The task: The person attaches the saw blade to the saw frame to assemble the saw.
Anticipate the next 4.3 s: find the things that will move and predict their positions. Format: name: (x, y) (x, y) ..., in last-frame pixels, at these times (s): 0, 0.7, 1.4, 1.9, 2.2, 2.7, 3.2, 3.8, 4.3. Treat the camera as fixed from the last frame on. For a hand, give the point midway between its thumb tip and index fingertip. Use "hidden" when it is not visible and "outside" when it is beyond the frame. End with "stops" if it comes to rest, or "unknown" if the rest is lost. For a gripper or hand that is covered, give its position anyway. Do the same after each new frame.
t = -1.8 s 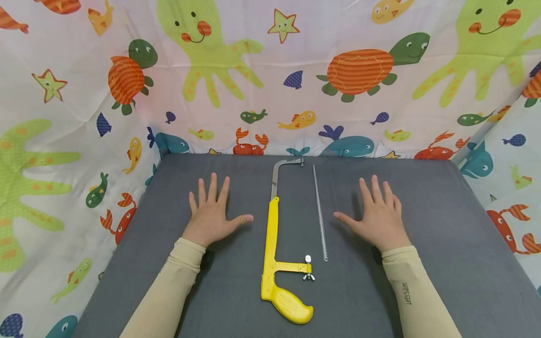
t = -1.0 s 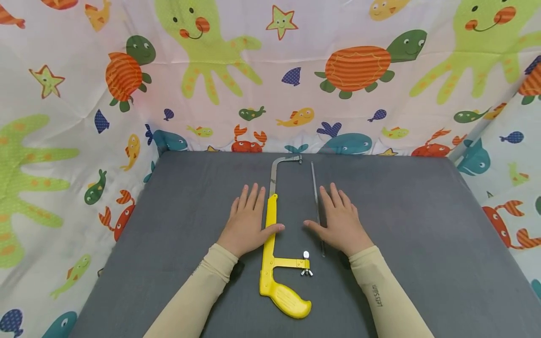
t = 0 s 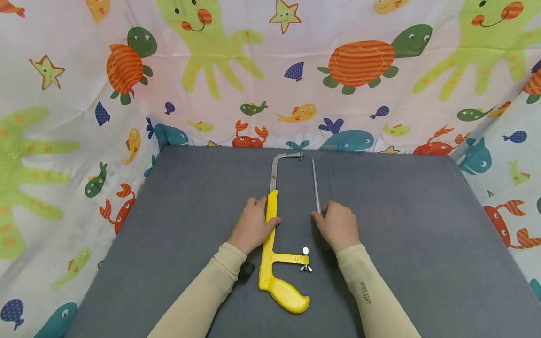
thin metal saw blade: (318, 204) (319, 201) (316, 201) (312, 201) (308, 200) (306, 199) stops
right hand: (320, 213) (322, 219) (320, 213) (315, 208) (312, 208) (310, 210) stops

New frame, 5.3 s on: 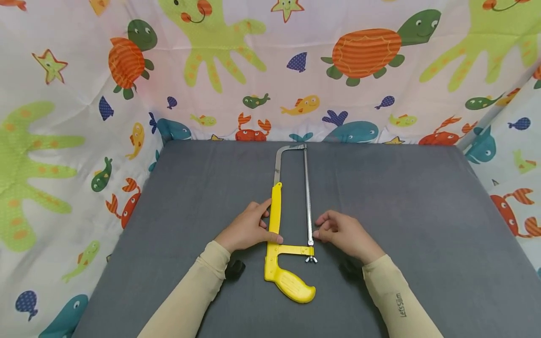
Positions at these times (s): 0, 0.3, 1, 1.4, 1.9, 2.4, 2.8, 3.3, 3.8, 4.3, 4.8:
right hand: (317, 230) (318, 249) (316, 260) (311, 259) (313, 257) stops

